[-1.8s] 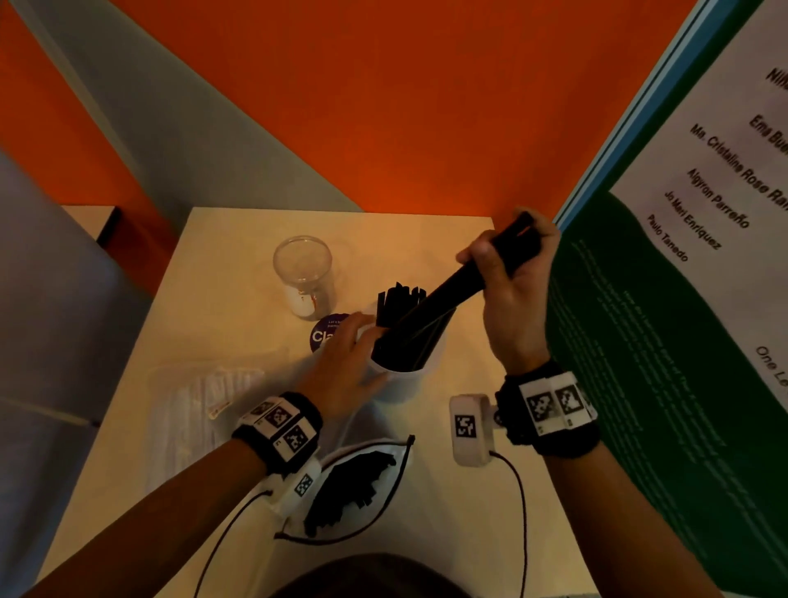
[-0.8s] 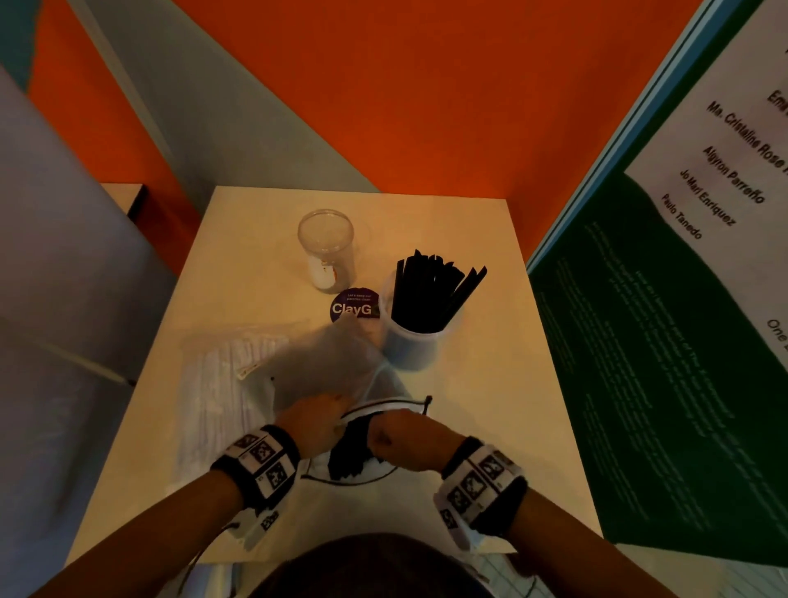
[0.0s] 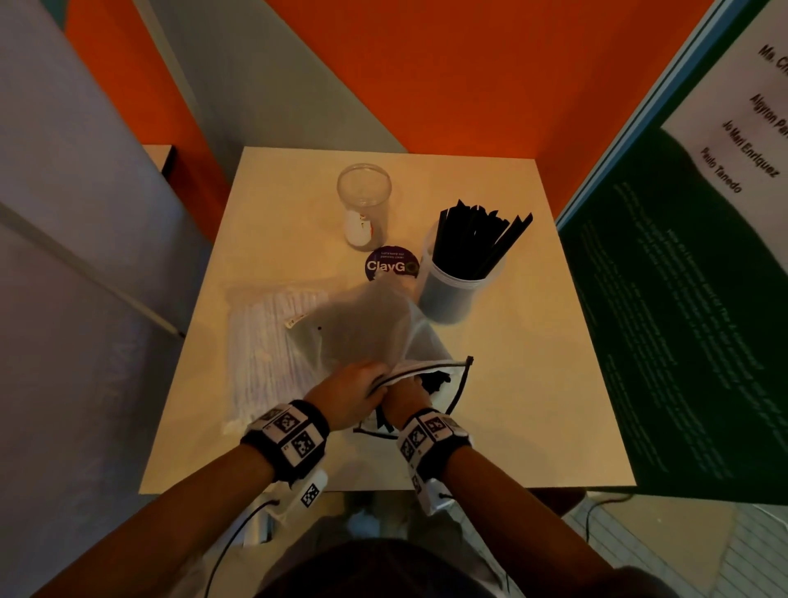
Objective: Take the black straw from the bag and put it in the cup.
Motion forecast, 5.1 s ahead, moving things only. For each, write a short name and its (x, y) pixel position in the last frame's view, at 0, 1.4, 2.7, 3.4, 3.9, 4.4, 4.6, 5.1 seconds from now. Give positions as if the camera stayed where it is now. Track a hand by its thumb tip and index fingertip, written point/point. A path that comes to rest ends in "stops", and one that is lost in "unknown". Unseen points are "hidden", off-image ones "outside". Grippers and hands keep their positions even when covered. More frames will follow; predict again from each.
translucent zip bag with black trim: (376, 343) (408, 337) (408, 337) (408, 337) (385, 337) (379, 340) stops
left hand: (388, 383)/(392, 377) (496, 277)/(484, 287) (475, 245)/(452, 207) (443, 262)/(411, 217) (408, 371)/(423, 363) (405, 375)/(421, 359) (404, 378)/(422, 358) (449, 408)/(457, 351)
right hand: (390, 393)/(392, 389) (508, 220)/(523, 171) (460, 222)/(475, 197) (516, 259)/(508, 260) (416, 401)/(421, 408) (399, 388)/(400, 374) (401, 389)/(410, 364) (467, 393)/(476, 396)

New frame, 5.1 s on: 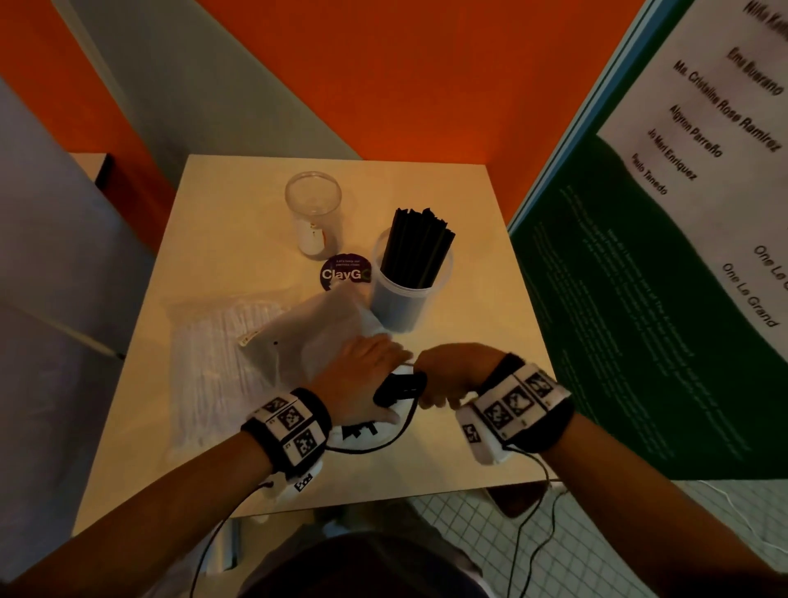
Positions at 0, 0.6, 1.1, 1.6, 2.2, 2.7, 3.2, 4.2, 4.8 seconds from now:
translucent zip bag with black trim: (326, 358) (365, 345) (365, 345) (365, 345) (338, 349) (331, 353) (327, 356) (361, 348) (361, 348)
small bunch of black straws: (400, 387) (438, 324) (474, 225) hidden hidden hidden hidden hidden hidden
small bunch of black straws: hidden hidden hidden hidden hidden hidden hidden (450, 320) (468, 235)
left hand: (404, 416)/(411, 358) (429, 344)/(434, 342) (432, 302)/(415, 255) (412, 324)/(409, 273) (365, 372)/(376, 343) (366, 376)/(376, 362) (366, 382)/(374, 372) (443, 337)/(452, 333) (459, 278)/(450, 249)
right hand: (421, 400)/(429, 402) (435, 252)/(418, 279) (486, 197)/(509, 163) (451, 253)/(477, 222) (367, 400)/(363, 406) (367, 403)/(370, 404) (367, 401)/(365, 408) (451, 253)/(429, 276) (485, 188)/(490, 180)

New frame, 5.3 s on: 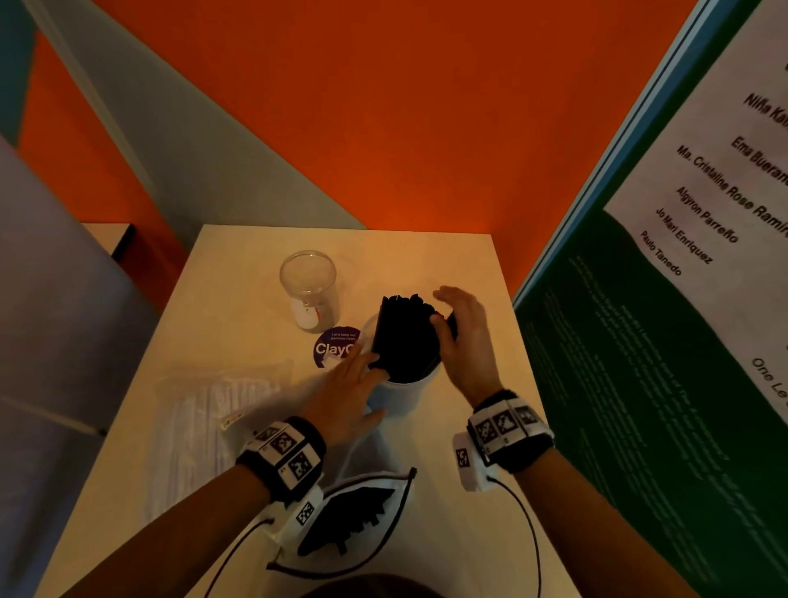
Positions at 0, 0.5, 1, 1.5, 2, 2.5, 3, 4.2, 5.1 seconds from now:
translucent zip bag with black trim: (326, 462) (326, 462) (302, 465) (288, 474) (292, 476) (304, 476) (329, 468) (329, 468) (306, 460)
small bunch of black straws: hidden hidden hidden hidden hidden (386, 506) (436, 411) hidden hidden
left hand: (387, 409)/(392, 368) (372, 473)/(372, 401) (337, 479)/(337, 483) (334, 491)/(347, 478) (341, 493)/(355, 474) (383, 520)/(394, 457) (407, 430)/(415, 435) (378, 402)/(379, 361) (344, 487)/(334, 493)
right hand: (437, 314)/(436, 295) (424, 374)/(411, 363) (341, 510)/(341, 504) (332, 506)/(338, 506) (339, 507)/(344, 504) (435, 502)/(443, 521) (461, 356)/(436, 368) (415, 347)/(424, 315) (340, 511)/(348, 529)

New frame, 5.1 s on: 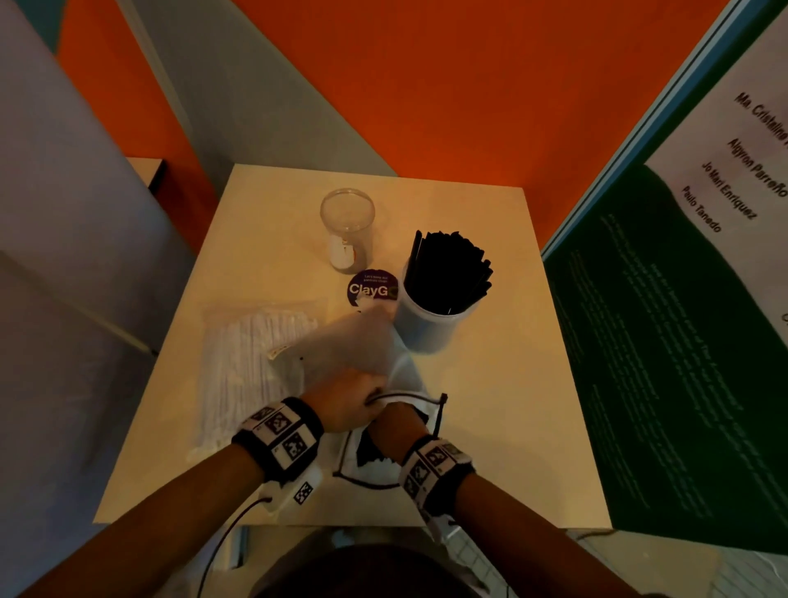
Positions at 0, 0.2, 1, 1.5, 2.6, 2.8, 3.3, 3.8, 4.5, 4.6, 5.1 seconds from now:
translucent zip bag with black trim: (355, 376) (351, 373) (350, 382) (375, 378) stops
small bunch of black straws: hidden hidden (439, 420) (469, 351) hidden hidden hidden hidden hidden hidden hidden
left hand: (387, 403)/(377, 409) (384, 403)/(374, 411) (434, 444)/(448, 392) (459, 362)/(462, 363) (434, 304)/(398, 232) (430, 314)/(427, 242) (452, 270)/(446, 228) (434, 267)/(417, 234) (448, 277)/(443, 230) (452, 268)/(447, 233) (411, 288)/(376, 240)
right hand: (377, 429)/(384, 445) (370, 425)/(377, 414) (467, 437)/(479, 443) (489, 262)/(434, 297) (468, 292)/(494, 247) (446, 311)/(467, 256) (440, 261)/(452, 233) (442, 298)/(468, 248) (436, 281)/(448, 241) (436, 278)/(449, 240) (479, 300)/(485, 281)

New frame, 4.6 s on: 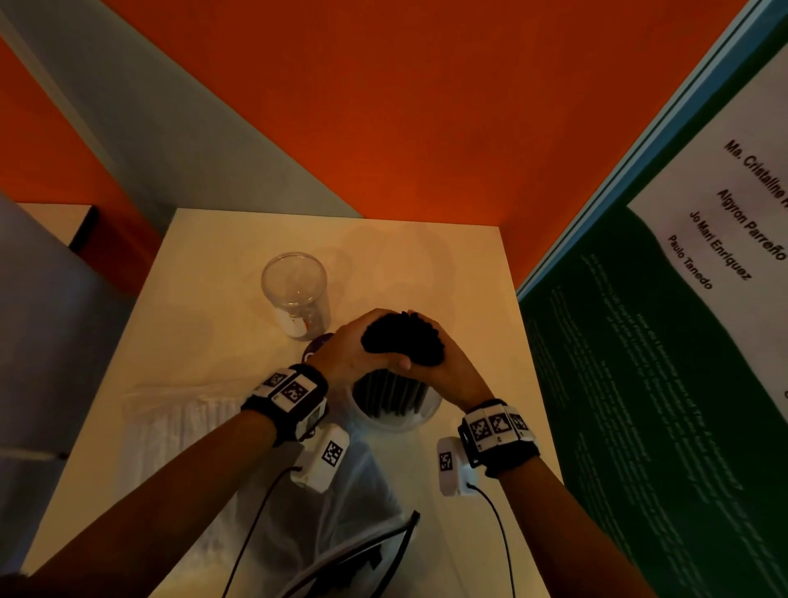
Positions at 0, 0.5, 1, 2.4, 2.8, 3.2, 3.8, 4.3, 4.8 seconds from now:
translucent zip bag with black trim: (326, 499) (326, 499) (303, 509) (286, 542) (309, 555) (309, 555) (309, 555) (290, 534) (266, 552)
small bunch of black straws: hidden hidden hidden (424, 571) (452, 533) (439, 454) (452, 366) hidden hidden
left hand: (411, 364)/(406, 318) (359, 400)/(324, 321) (331, 542)/(313, 543) outside/(437, 537) (429, 525)/(419, 537) (423, 468)/(418, 477) (375, 491)/(362, 448) (328, 531)/(344, 507) (327, 545)/(339, 520)
right hand: (395, 367)/(411, 316) (445, 396)/(454, 361) (339, 595)/(342, 593) outside/(459, 595) (472, 479)/(434, 483) (451, 451)/(470, 400) (444, 363)/(446, 339) (371, 512)/(354, 522) (318, 561)/(332, 544)

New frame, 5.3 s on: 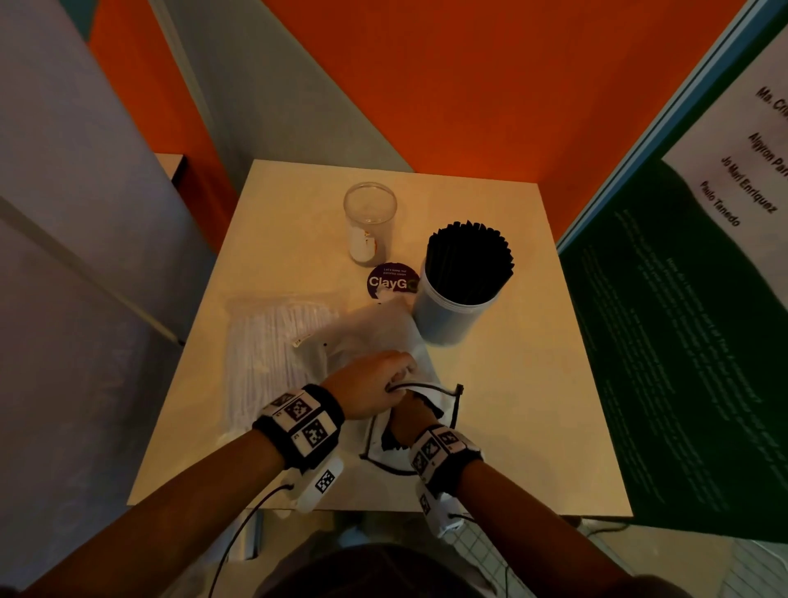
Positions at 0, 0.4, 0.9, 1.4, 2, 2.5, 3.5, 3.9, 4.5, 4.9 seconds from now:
translucent zip bag with black trim: (376, 365) (385, 367) (410, 366) (410, 366) (410, 366) (410, 366) (376, 357) (384, 365) (402, 366) (402, 366)
small bunch of black straws: hidden (422, 413) (515, 363) (493, 319) (543, 227) hidden hidden hidden hidden hidden
small bunch of black straws: hidden hidden hidden hidden hidden hidden hidden (443, 403) (500, 329) (488, 324)
left hand: (405, 390)/(416, 371) (416, 392)/(426, 373) (509, 384)/(511, 358) (475, 340)/(463, 332) (457, 296)/(438, 270) (440, 402)/(431, 365) (406, 385)/(416, 373) (427, 393)/(435, 353) (476, 348)/(468, 343) (464, 346)/(458, 344)
right hand: (381, 441)/(394, 425) (439, 419)/(446, 427) (550, 364)/(543, 359) (545, 249)/(495, 267) (547, 202)/(577, 160) (478, 286)/(479, 258) (381, 436)/(395, 415) (474, 410)/(478, 422) (522, 287)/(518, 289) (538, 246)/(495, 272)

